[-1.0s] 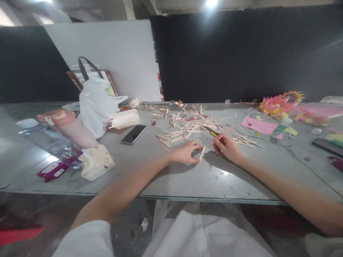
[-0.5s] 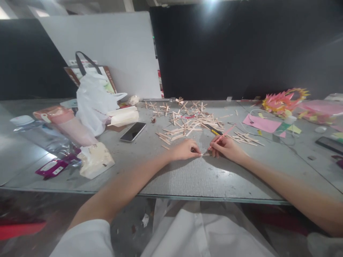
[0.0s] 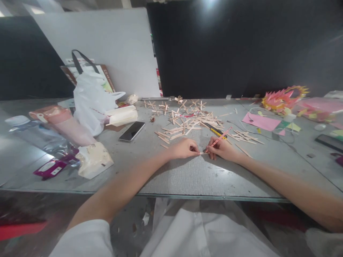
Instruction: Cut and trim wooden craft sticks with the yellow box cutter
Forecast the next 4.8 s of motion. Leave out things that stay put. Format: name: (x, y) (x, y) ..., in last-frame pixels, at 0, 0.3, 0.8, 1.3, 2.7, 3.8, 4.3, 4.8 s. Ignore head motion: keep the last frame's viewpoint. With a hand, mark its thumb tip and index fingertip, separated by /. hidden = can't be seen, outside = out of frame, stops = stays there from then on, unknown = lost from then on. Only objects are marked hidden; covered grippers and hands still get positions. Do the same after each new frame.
yellow and black box cutter: (215, 131) (215, 131) (215, 131) (215, 131) (215, 131) (215, 131) (214, 129) (220, 119)
short wooden craft stick: (203, 153) (203, 153) (202, 153) (202, 153) (201, 155) (201, 152) (201, 152) (185, 132)
left hand: (185, 155)/(182, 156) (185, 155)/(182, 157) (185, 155)/(183, 157) (185, 155)/(183, 156) (185, 146)/(184, 152) (177, 148)/(177, 148) (178, 150)/(177, 150) (172, 129)/(173, 131)
right hand: (189, 148)/(195, 150) (190, 148)/(195, 150) (190, 148)/(195, 150) (190, 149)/(195, 151) (192, 145)/(196, 148) (200, 140)/(191, 137) (199, 131)/(202, 132) (201, 125)/(202, 121)

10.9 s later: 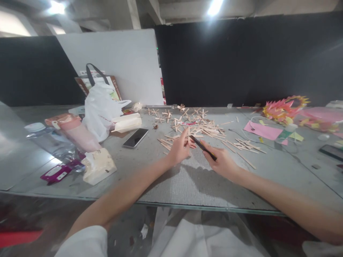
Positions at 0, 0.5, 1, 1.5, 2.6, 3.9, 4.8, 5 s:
yellow and black box cutter: (203, 148) (204, 149) (203, 148) (204, 149) (203, 147) (212, 142) (211, 154) (211, 154)
short wooden craft stick: (189, 136) (190, 137) (189, 137) (189, 137) (188, 136) (200, 149) (207, 160) (208, 160)
left hand: (176, 143)/(176, 127) (174, 145)/(179, 129) (174, 143)/(178, 128) (175, 143)/(178, 127) (175, 140)/(178, 127) (163, 132)/(162, 121) (166, 133)/(165, 123) (166, 134)/(166, 123)
right hand: (190, 153)/(185, 142) (190, 153)/(183, 142) (191, 154)/(183, 142) (191, 154)/(184, 141) (190, 153)/(184, 141) (198, 142)/(195, 145) (198, 149)/(205, 148) (200, 151)/(209, 149)

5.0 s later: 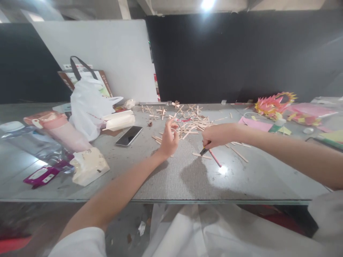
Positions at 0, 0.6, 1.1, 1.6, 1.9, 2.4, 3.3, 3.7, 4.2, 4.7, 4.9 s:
yellow and black box cutter: (205, 149) (205, 140) (197, 138) (197, 143) (197, 143) (197, 142) (196, 142) (196, 141) (197, 142) (195, 140) (196, 136)
short wooden craft stick: (202, 156) (196, 145) (182, 130) (183, 133) (183, 132) (183, 131) (183, 131) (183, 130) (183, 129) (182, 128) (181, 127)
left hand: (161, 131)/(160, 120) (156, 129)/(155, 121) (171, 137)/(167, 127) (170, 137)/(171, 129) (172, 137)/(171, 128) (170, 137)/(172, 126) (170, 136)/(171, 122) (170, 133)/(169, 125) (171, 133)/(169, 124) (171, 133)/(167, 124) (170, 132)/(166, 122)
right hand: (194, 147)/(203, 145) (191, 139)/(196, 144) (185, 143)/(179, 135) (185, 149)/(179, 139) (186, 150)/(179, 140) (186, 149)/(179, 139) (185, 148)/(178, 139) (186, 147)/(179, 137) (186, 148)/(179, 137) (185, 147)/(177, 136) (185, 141)/(176, 133)

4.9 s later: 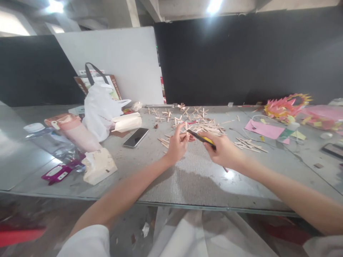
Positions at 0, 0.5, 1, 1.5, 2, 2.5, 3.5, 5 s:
yellow and black box cutter: (202, 139) (199, 137) (196, 136) (193, 138) (194, 140) (194, 139) (196, 136) (201, 146)
left hand: (176, 135)/(172, 125) (175, 133)/(169, 124) (174, 133)/(168, 123) (171, 131)/(165, 122) (172, 131)/(166, 122) (172, 133)/(167, 123) (171, 135)/(167, 124) (176, 140)/(175, 131)
right hand: (191, 145)/(182, 136) (188, 141)/(179, 135) (188, 141)/(177, 135) (183, 145)/(174, 134) (183, 147)/(176, 135) (184, 145)/(176, 135) (184, 140)/(176, 135) (187, 151)/(182, 145)

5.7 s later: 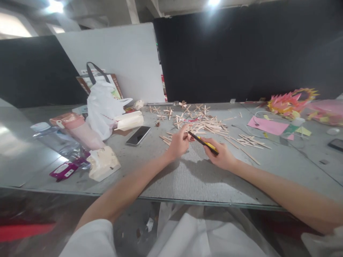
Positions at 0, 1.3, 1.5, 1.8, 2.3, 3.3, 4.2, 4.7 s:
yellow and black box cutter: (204, 143) (202, 139) (201, 137) (200, 137) (210, 129) (209, 141) stops
short wooden craft stick: (188, 133) (189, 131) (188, 130) (188, 129) (184, 127) (200, 152) stops
left hand: (177, 137)/(178, 126) (171, 135)/(177, 122) (169, 134)/(176, 122) (169, 137)/(178, 123) (168, 132)/(168, 127) (181, 154)/(177, 154) stops
right hand: (191, 149)/(185, 141) (189, 143)/(185, 137) (188, 142)/(184, 136) (187, 140)/(184, 136) (197, 131)/(195, 125) (194, 143)/(193, 144) stops

